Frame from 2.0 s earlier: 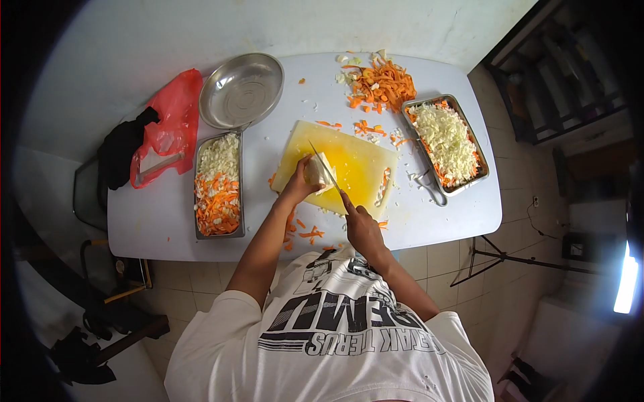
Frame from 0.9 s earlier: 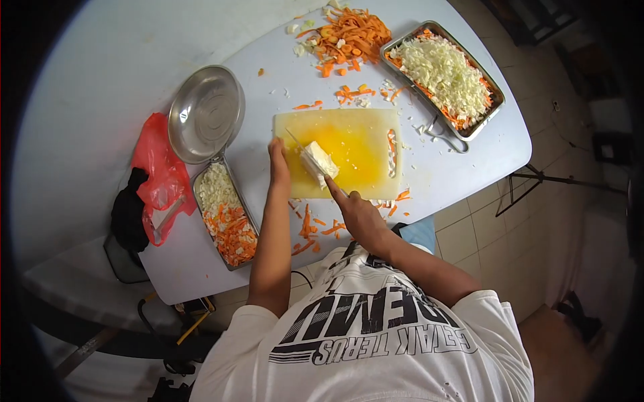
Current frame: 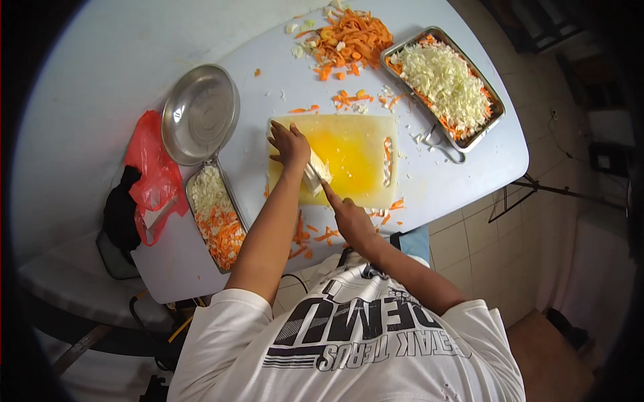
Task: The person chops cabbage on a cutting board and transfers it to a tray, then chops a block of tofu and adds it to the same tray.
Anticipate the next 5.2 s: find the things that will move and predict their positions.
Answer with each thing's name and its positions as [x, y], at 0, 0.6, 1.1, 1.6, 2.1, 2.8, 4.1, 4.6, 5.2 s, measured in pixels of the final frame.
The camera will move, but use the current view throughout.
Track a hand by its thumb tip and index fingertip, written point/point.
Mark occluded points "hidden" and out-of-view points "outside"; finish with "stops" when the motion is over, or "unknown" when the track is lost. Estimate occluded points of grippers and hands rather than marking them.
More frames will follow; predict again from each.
kitchen knife with metal handle: [318, 176] [330, 186] [326, 184] [328, 185] [328, 185] [336, 191] [334, 156] [477, 158] [483, 141]
pale white cabbage chunk: [317, 173] [317, 173] [317, 173] [317, 173] [317, 173] [317, 173] [317, 173] [338, 146] [339, 151]
left hand: [294, 123]/[272, 120] [327, 132]/[327, 118] [324, 131]/[322, 118] [321, 129]/[322, 108] [319, 123]/[319, 102] [316, 124]/[316, 104] [311, 156]/[275, 146] [345, 170]/[323, 127] [324, 174]/[329, 132]
right hand: [342, 213]/[327, 181] [345, 215]/[355, 212] [340, 215]/[350, 217] [344, 211]/[348, 213] [345, 211]/[350, 211] [346, 209]/[351, 209] [363, 187]/[368, 196] [469, 207]/[464, 212] [489, 184]/[487, 190]

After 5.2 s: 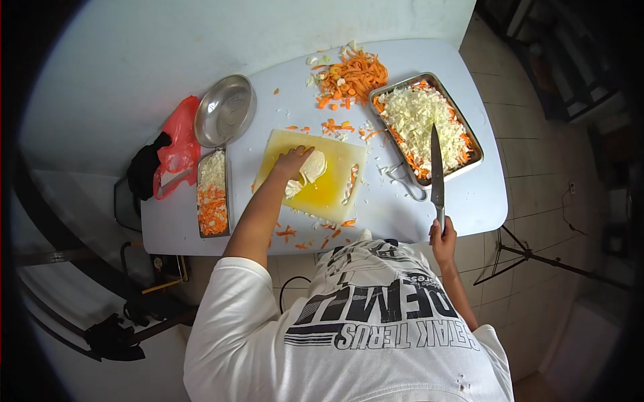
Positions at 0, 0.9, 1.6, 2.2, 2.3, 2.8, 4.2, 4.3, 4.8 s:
kitchen knife with metal handle: [438, 179] [394, 179] [353, 183] [348, 184] [347, 184] [347, 186] [344, 186] [345, 186] [340, 182]
pale white cabbage chunk: [313, 166] [322, 167] [321, 177] [327, 176] [327, 176] [331, 183] [331, 183] [331, 183] [323, 179]
left hand: [297, 182]/[310, 150] [333, 183]/[311, 154] [335, 188]/[304, 170] [335, 191]/[310, 165] [336, 191]/[311, 164] [326, 151]/[306, 140] [329, 147]/[314, 135] [328, 146]/[312, 134] [327, 194]/[310, 170]
right hand: [435, 220]/[434, 227] [399, 216]/[403, 213] [378, 214]/[372, 191] [375, 214]/[364, 193] [374, 214]/[363, 193] [370, 216]/[360, 193] [367, 214]/[357, 193] stops

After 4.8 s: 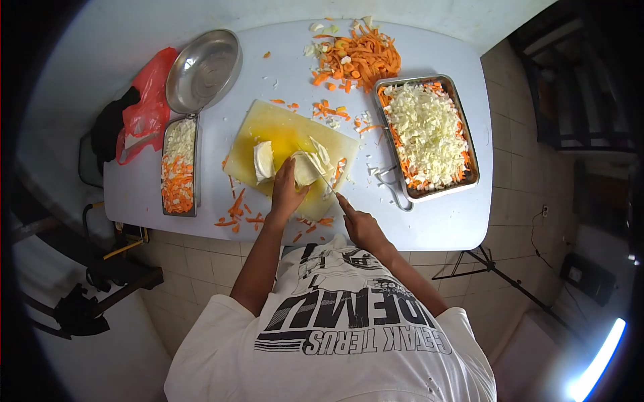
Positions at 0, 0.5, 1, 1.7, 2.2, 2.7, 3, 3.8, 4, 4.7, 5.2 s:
kitchen knife with metal handle: [326, 181] [326, 186] [326, 176] [319, 185] [315, 178] [310, 185] [310, 187] [310, 188] [310, 190] [314, 186] [308, 189]
left hand: [308, 187]/[292, 158] [315, 139]/[298, 122] [310, 182]/[290, 153] [311, 137]/[295, 121] [306, 188]/[289, 155] [289, 156]/[283, 133] [301, 136]/[288, 120] [303, 187]/[287, 156] [302, 188]/[287, 158] [304, 127]/[289, 114] [290, 141]/[279, 131]
right hand: [346, 219]/[341, 193] [343, 220]/[338, 194] [344, 218]/[343, 191] [336, 218]/[331, 194] [332, 221]/[331, 195] [323, 224]/[322, 197] [320, 225]/[321, 199] [318, 220]/[328, 221] [317, 221]/[328, 221] [320, 215]/[327, 215] [315, 219]/[324, 218]

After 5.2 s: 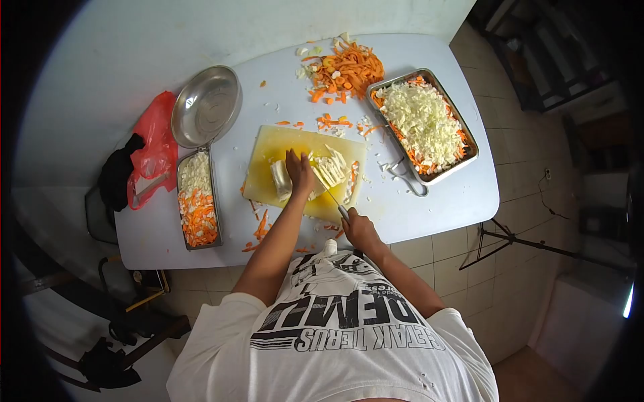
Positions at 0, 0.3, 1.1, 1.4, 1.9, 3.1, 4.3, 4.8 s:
left hand: [304, 154]/[290, 149] [313, 150]/[294, 140] [305, 151]/[291, 146] [312, 155]/[294, 144] [289, 150]/[285, 146] [312, 149]/[297, 136] [320, 158]/[308, 140] [291, 185]/[287, 180]
right hand: [343, 219]/[351, 218] [338, 223]/[348, 221] [337, 225]/[347, 222] [336, 227]/[345, 224] [338, 225]/[345, 225] [335, 224]/[341, 224] [331, 226]/[339, 224] [335, 230]/[344, 228]

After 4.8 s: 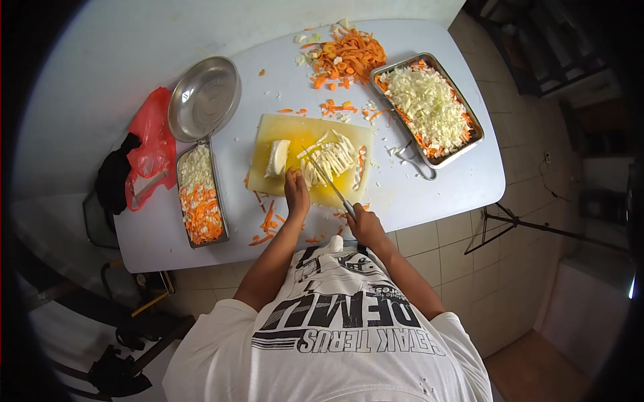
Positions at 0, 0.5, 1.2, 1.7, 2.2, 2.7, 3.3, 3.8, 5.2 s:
kitchen knife with metal handle: [327, 179] [331, 191] [327, 188] [320, 182] [327, 190] [333, 197] [332, 192] [358, 178] [343, 156]
left hand: [298, 173]/[293, 168] [313, 145]/[298, 131] [309, 188]/[295, 179] [306, 185]/[302, 179] [306, 185]/[303, 180] [304, 183]/[302, 178] [305, 184]/[301, 180] [317, 189]/[315, 178] [309, 183]/[312, 174]
right hand: [346, 217]/[355, 215] [347, 221]/[355, 214] [348, 216]/[356, 212] [339, 209]/[346, 205] [344, 212]/[352, 209] [354, 223]/[361, 217] [355, 219]/[363, 215] [393, 185]/[401, 175] [371, 148]/[372, 139]

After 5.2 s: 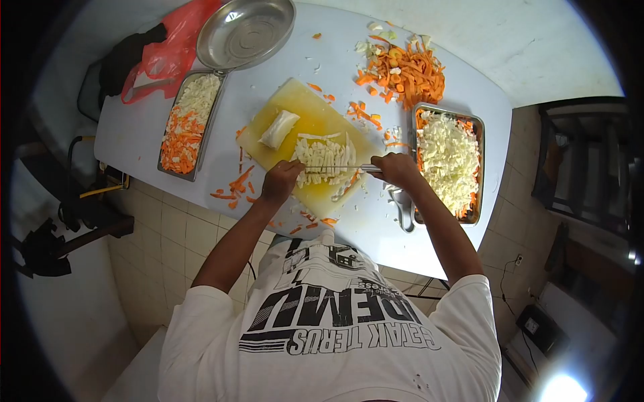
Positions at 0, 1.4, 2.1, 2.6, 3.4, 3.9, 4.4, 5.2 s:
left hand: [296, 173]/[302, 167] [299, 161]/[302, 158] [299, 156]/[301, 156] [325, 137]/[326, 119] [327, 137]/[328, 114] [328, 143]/[328, 120] [289, 153]/[286, 139] [320, 172]/[317, 167]
right hand: [372, 175]/[378, 166] [372, 167]/[376, 161] [371, 166]/[377, 160] [373, 167]/[377, 161] [374, 165]/[377, 160] [375, 171]/[378, 165] [373, 199]/[379, 195] [343, 198]/[349, 206]

